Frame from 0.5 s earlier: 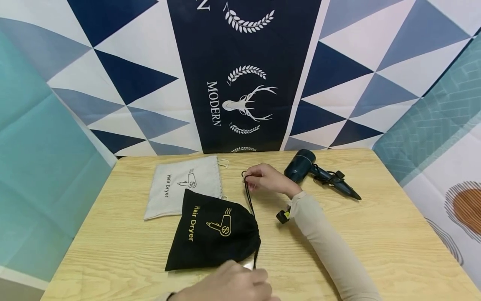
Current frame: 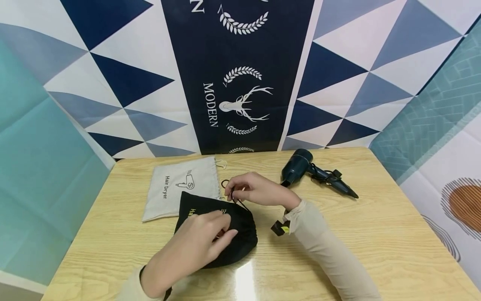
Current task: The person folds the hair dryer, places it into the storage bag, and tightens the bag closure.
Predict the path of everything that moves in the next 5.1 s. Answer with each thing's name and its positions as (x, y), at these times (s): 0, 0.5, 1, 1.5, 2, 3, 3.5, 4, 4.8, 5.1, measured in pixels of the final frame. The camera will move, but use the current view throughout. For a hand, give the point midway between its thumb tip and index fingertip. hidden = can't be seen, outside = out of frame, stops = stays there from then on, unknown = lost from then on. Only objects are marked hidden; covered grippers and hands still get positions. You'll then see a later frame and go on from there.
black drawstring bag: (214, 231) (216, 233) (215, 233) (213, 242) (200, 252) stops
dark teal folding hair dryer: (308, 168) (308, 168) (308, 168) (308, 168) (309, 168) (309, 168) (308, 168) (301, 161) (282, 164) (273, 165)
left hand: (236, 237) (234, 216) (245, 218) (239, 226) (227, 234) (227, 226) (228, 222) (235, 202) (238, 188) (238, 182)
right hand: (237, 195) (227, 207) (262, 182) (324, 167) (333, 170) (332, 179) (332, 176) (327, 170) (312, 170) (304, 172)

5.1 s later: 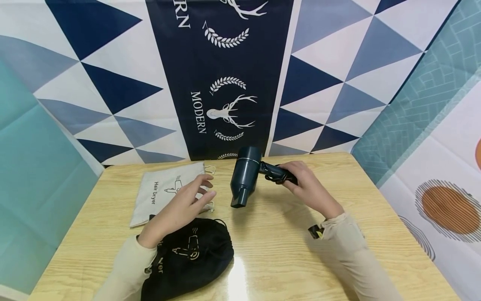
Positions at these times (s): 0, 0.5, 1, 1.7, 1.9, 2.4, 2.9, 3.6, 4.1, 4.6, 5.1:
dark teal folding hair dryer: (259, 169) (245, 177) (230, 186) (214, 180) (210, 176) (225, 190) (227, 196) (225, 196) (224, 196) (223, 197) (222, 200)
left hand: (223, 184) (223, 181) (220, 177) (208, 169) (202, 167) (217, 176) (220, 179) (218, 180) (215, 178) (215, 179) (213, 183)
right hand: (287, 175) (275, 183) (263, 188) (265, 182) (269, 180) (259, 194) (252, 201) stops

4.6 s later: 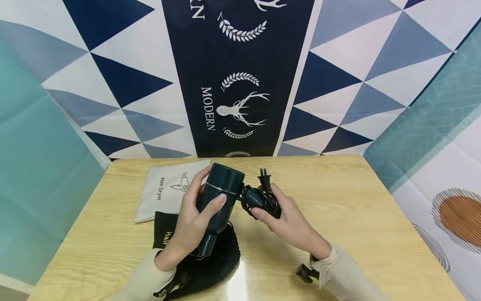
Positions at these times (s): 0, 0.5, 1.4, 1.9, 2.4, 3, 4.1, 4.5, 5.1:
dark teal folding hair dryer: (234, 199) (232, 203) (238, 212) (238, 210) (238, 209) (238, 211) (238, 209) (232, 205) (232, 207)
left hand: (226, 181) (225, 185) (229, 190) (227, 191) (227, 189) (231, 189) (227, 188) (224, 185) (223, 184)
right hand: (262, 201) (261, 203) (260, 209) (259, 203) (260, 206) (260, 211) (260, 209) (258, 203) (258, 201)

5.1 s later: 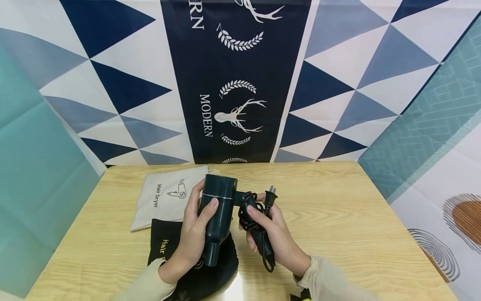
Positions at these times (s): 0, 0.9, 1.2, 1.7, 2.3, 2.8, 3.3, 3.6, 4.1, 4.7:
dark teal folding hair dryer: (231, 212) (227, 213) (228, 217) (229, 218) (212, 199) (219, 198) (219, 198) (219, 197) (233, 197) (245, 197)
left hand: (223, 188) (217, 191) (218, 196) (219, 195) (208, 183) (216, 189) (215, 186) (216, 183) (225, 186) (236, 191)
right hand: (257, 205) (252, 201) (254, 203) (254, 202) (245, 204) (233, 210) (236, 208) (244, 198) (262, 201) (277, 196)

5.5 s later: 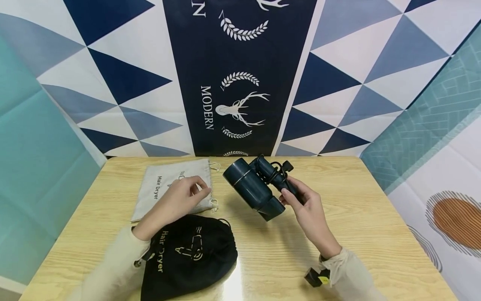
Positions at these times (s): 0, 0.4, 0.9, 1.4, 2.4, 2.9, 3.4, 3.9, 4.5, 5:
dark teal folding hair dryer: (260, 184) (261, 184) (259, 184) (257, 188) (254, 191) (248, 195) (238, 196) (230, 192) (225, 196) (222, 195)
light grey drawstring bag: (174, 189) (174, 189) (174, 189) (174, 190) (175, 190) (176, 189) (178, 189) (179, 189) (186, 187) (186, 186)
left hand: (217, 192) (210, 190) (216, 193) (215, 196) (208, 181) (207, 179) (207, 180) (213, 182) (218, 182) (220, 182)
right hand: (291, 183) (292, 182) (291, 183) (288, 186) (283, 188) (276, 192) (267, 191) (256, 187) (247, 190) (244, 188)

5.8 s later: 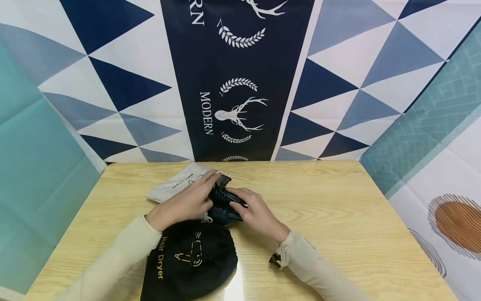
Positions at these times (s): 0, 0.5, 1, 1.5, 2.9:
light grey drawstring bag: (187, 191) (187, 190) (187, 190) (191, 189) (199, 193)
left hand: (224, 186) (224, 182) (226, 185) (231, 188) (240, 195)
right hand: (235, 195) (233, 194) (233, 188) (234, 185) (227, 194)

